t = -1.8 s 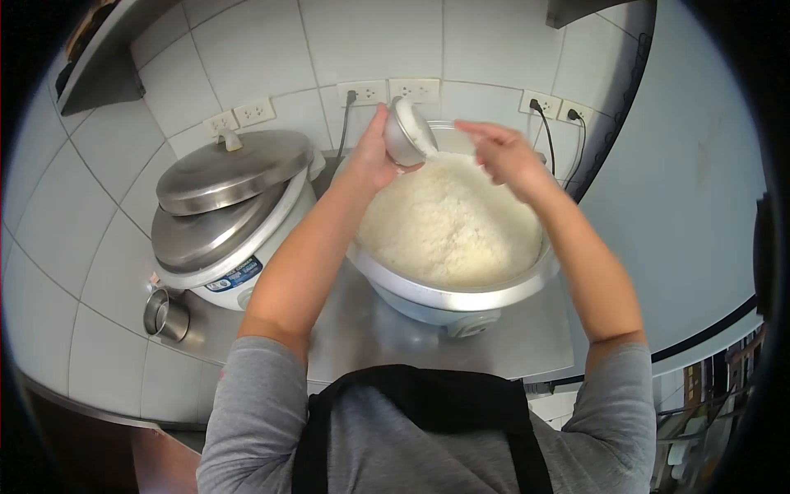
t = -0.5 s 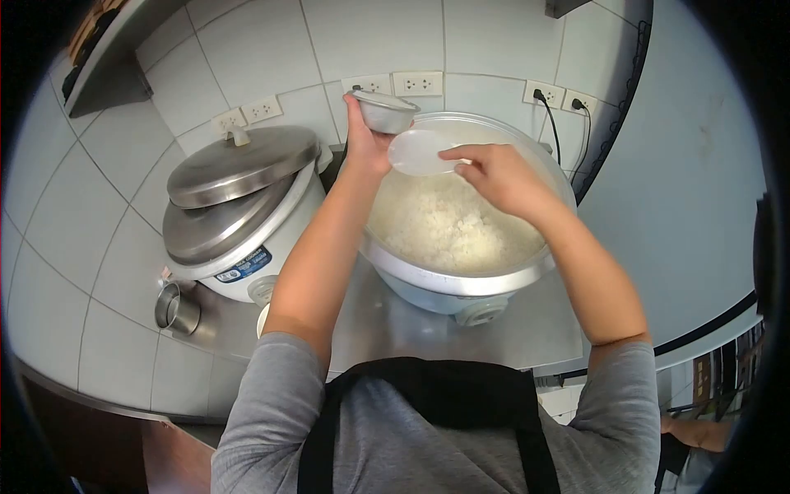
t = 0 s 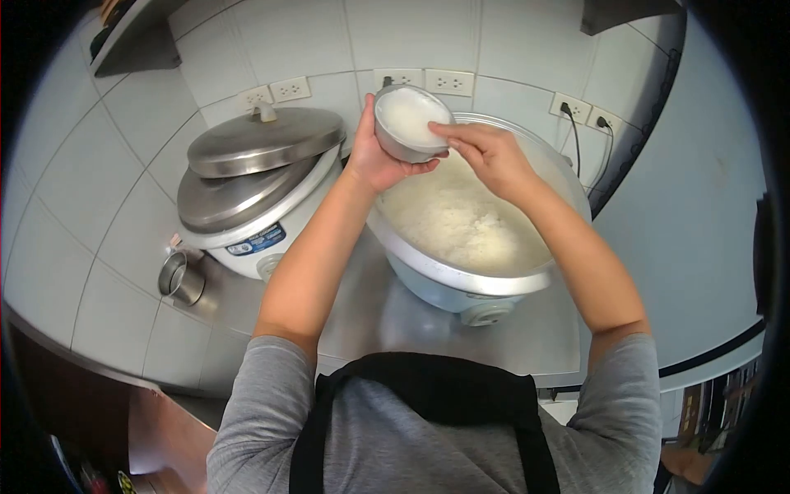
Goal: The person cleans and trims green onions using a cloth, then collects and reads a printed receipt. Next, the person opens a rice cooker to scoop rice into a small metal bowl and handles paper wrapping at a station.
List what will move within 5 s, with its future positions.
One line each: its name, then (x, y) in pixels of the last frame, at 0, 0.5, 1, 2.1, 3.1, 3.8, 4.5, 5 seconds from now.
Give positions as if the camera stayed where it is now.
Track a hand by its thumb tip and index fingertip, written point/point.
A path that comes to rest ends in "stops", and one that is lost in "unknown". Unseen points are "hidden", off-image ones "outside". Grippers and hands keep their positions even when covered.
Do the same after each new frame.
small metal bowl: (412, 123) (265, 250) (278, 312) (262, 315) (327, 461) outside hidden hidden
white plastic rice paddle: (430, 126) (343, 148) (178, 259) (176, 277) (176, 277) hidden hidden hidden
white paper bowl: (279, 308) (279, 308) (279, 308) (279, 308) (326, 458) outside hidden hidden
steel rice cooker lid: (265, 140) (265, 140) (265, 140) (241, 152) (475, 199) outside stops
left hand: (363, 96)/(424, 106) (213, 239)/(261, 220) (297, 316)/(274, 290) (241, 340)/(237, 337) (309, 476)/(314, 481) outside unknown
right hand: (454, 144)/(437, 124) (336, 157)/(314, 154) (187, 244)/(168, 251) (256, 111)/(246, 96) (488, 134)/(476, 115) outside outside unknown

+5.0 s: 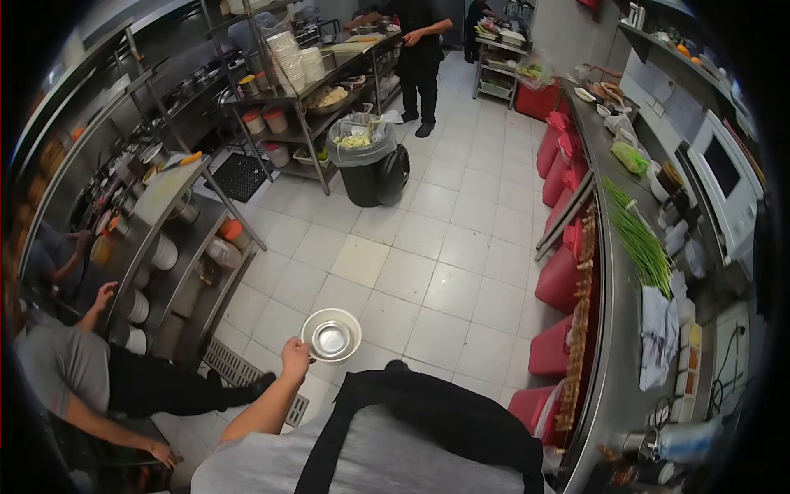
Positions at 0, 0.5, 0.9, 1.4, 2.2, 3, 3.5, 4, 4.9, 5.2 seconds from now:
small metal bowl: (331, 338) (412, 174) (448, 123) (562, 95) (602, 119) hidden hidden hidden hidden hidden
white paper bowl: (331, 336) (408, 179) (444, 127) (563, 96) (601, 119) hidden hidden hidden hidden hidden
left hand: (309, 344)/(306, 347) (389, 176)/(386, 179) (431, 122)/(427, 122) (552, 95)/(552, 97) (593, 112)/(588, 116) (686, 173)/(690, 175) (630, 244)/(637, 264) (464, 304)/(457, 311) (173, 291)/(164, 295) (233, 313)/(233, 320)
right hand: (517, 363)/(517, 362) (529, 348)/(524, 357) (536, 181)/(535, 188) (519, 274)/(515, 283) (551, 251)/(545, 256) (555, 315)/(549, 323) (448, 221)/(446, 222) (372, 228)/(371, 227) (126, 81)/(125, 82) (103, 86)/(102, 88)

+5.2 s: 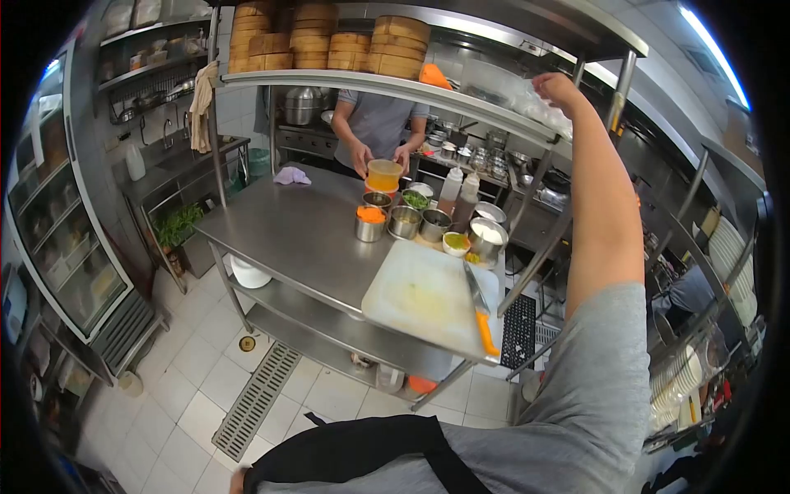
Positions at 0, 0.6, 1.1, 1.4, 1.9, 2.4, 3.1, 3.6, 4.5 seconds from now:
clear plastic bag of paper towels: (547, 109) (544, 114) (538, 124) (539, 118) (545, 132) (533, 113) (552, 126) (552, 114) (513, 113)
white paper towel: hidden hidden hidden hidden hidden (525, 123) (547, 101) (566, 86) (325, 200)
left hand: (256, 469)/(252, 464) (243, 435)/(242, 431) (257, 376)/(255, 366) (280, 324)/(282, 313) (523, 135)/(536, 128) (506, 145)/(510, 142) (542, 144)/(550, 124) (540, 144)/(541, 117) (292, 278)/(295, 236)
right hand: (535, 86)/(531, 86) (546, 106)/(549, 109) (532, 112)/(530, 113) (543, 104)/(537, 103) (538, 128)/(538, 113) (523, 128)/(530, 115) (549, 82)/(549, 86) (627, 57)/(620, 49) (303, 237)/(303, 232)

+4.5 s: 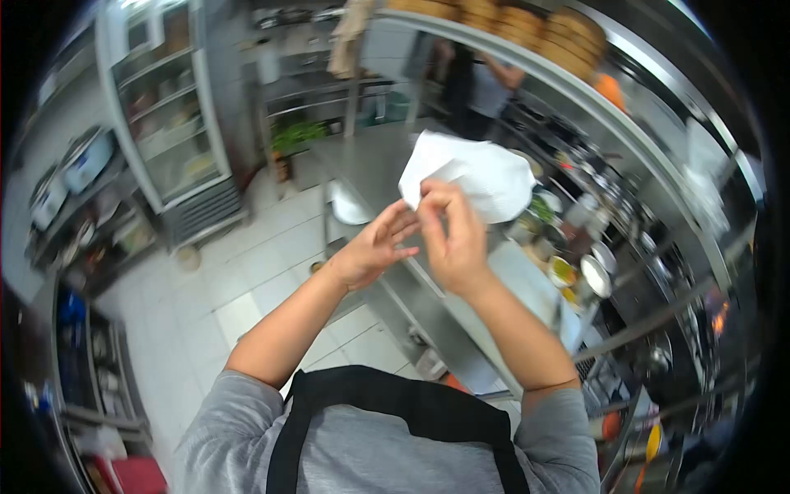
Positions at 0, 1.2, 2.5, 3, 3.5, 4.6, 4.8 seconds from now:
white paper towel: (469, 177) (97, 309) (48, 233) (36, 244) (26, 264) (28, 255) (30, 259)
left hand: (394, 247)/(415, 198) (79, 314)/(79, 308) (41, 234)/(41, 235) (31, 248)/(31, 250) (22, 267)/(21, 265) (29, 262)/(26, 262) (29, 265)/(27, 265)
right hand: (427, 208)/(429, 202) (103, 289)/(108, 279) (48, 227)/(48, 227) (35, 238)/(36, 240) (29, 250)/(32, 255) (29, 240)/(30, 246) (26, 242)/(27, 246)

